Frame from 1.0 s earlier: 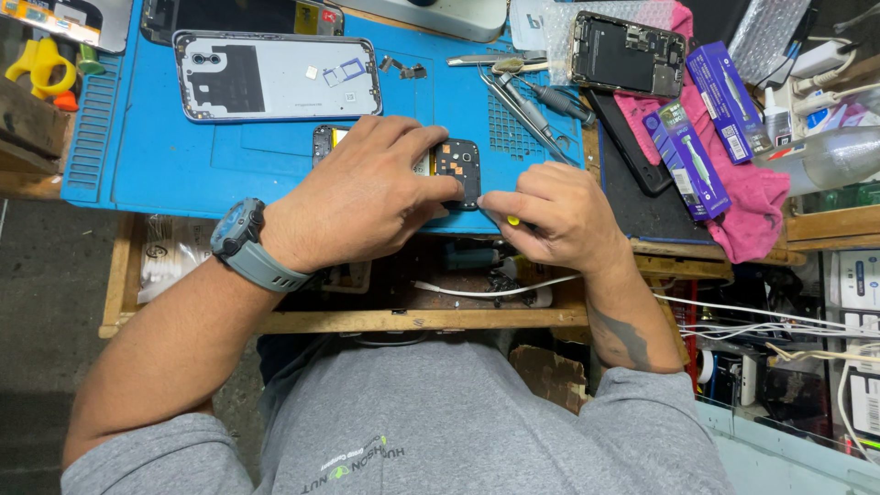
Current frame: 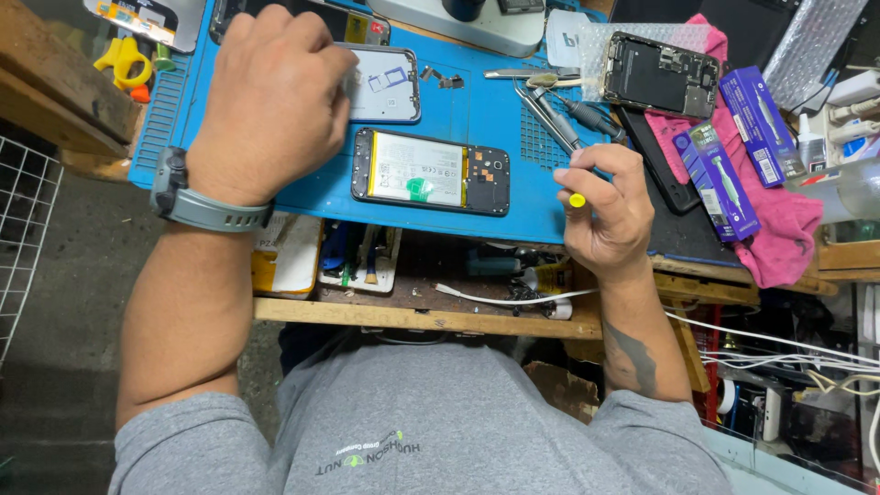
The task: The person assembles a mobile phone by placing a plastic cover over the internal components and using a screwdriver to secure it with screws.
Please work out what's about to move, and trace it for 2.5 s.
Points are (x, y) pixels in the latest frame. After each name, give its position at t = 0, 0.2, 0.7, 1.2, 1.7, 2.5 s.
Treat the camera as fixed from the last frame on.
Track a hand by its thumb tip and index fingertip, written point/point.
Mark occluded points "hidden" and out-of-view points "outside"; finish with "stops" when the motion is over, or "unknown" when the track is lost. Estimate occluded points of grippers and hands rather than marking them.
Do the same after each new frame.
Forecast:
black precision screwdriver with yellow cap: (572, 198) (569, 198) (566, 195) (607, 181) (561, 168) (536, 183)
left hand: (334, 83)/(342, 75) (362, 93)/(364, 84) (356, 89)/(369, 81) (370, 60)/(372, 60) (482, 191)/(474, 180) (484, 201)/(467, 183)
right hand: (554, 181)/(563, 173) (553, 183)/(560, 173) (552, 182)/(557, 171) (589, 176)/(608, 165) (571, 178)/(625, 132) (548, 198)/(589, 163)

